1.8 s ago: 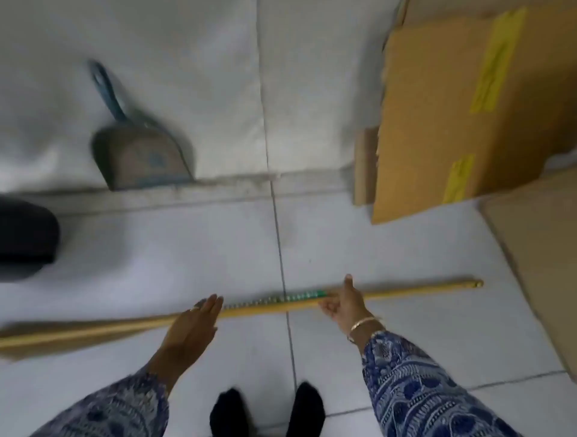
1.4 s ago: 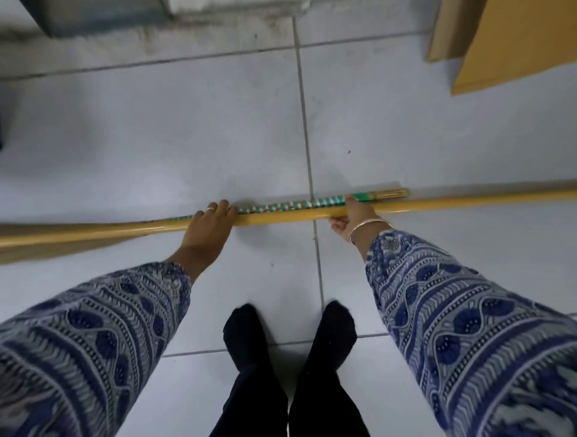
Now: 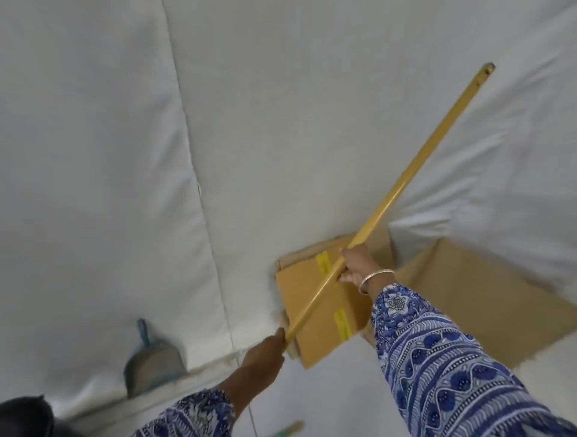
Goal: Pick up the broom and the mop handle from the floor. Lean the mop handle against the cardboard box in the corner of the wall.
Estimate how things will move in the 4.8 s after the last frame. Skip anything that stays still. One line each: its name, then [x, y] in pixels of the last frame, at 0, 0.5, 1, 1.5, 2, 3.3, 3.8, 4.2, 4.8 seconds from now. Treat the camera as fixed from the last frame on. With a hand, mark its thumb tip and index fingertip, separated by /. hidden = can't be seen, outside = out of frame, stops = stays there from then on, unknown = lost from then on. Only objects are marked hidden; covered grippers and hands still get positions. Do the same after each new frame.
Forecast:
yellow-handled mop with blue head: [316, 301] [472, 181] [553, 121] [531, 131] [490, 160] [447, 152] [441, 136] [446, 133] [461, 124]
left hand: [282, 353]/[282, 336] [414, 249]/[407, 239] [501, 183]/[499, 179] [502, 171]/[494, 167] [469, 187]/[469, 185] [439, 184]/[430, 186] [432, 179]/[433, 181] [437, 173]/[434, 177] [427, 174]/[406, 181]
right hand: [338, 252]/[344, 249] [497, 120]/[493, 119] outside [544, 67]/[546, 61] [494, 112]/[495, 108] [455, 125]/[447, 124] [448, 124]/[442, 123] [451, 118]/[444, 121] [452, 126]/[450, 123]

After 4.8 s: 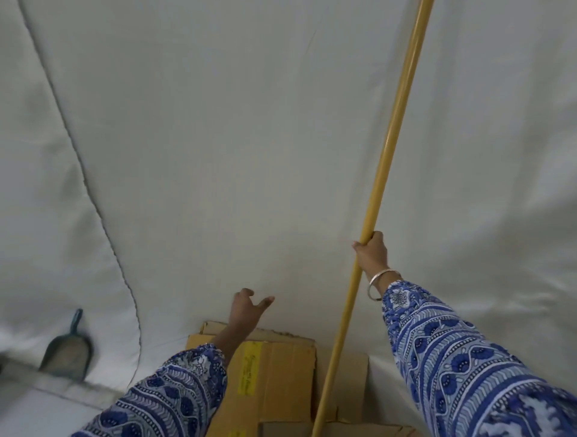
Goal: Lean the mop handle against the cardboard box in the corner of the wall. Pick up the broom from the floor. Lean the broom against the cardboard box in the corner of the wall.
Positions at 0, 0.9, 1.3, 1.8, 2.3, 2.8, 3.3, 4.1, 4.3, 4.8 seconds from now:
yellow-handled mop with blue head: [365, 243] [331, 262] [319, 294] stops
grass broom with green patterned handle: hidden outside outside outside outside outside outside outside [73, 426] outside
left hand: [272, 296]/[252, 292] [141, 325]/[130, 322] outside outside outside outside outside [8, 384]/[19, 375] outside/[98, 433] outside
right hand: [354, 242]/[366, 239] [309, 250]/[352, 241] [208, 309]/[255, 308] [33, 395]/[55, 405] outside outside [43, 374]/[62, 376] [43, 305]/[49, 309] [104, 341]/[118, 340] [369, 399]/[374, 403]

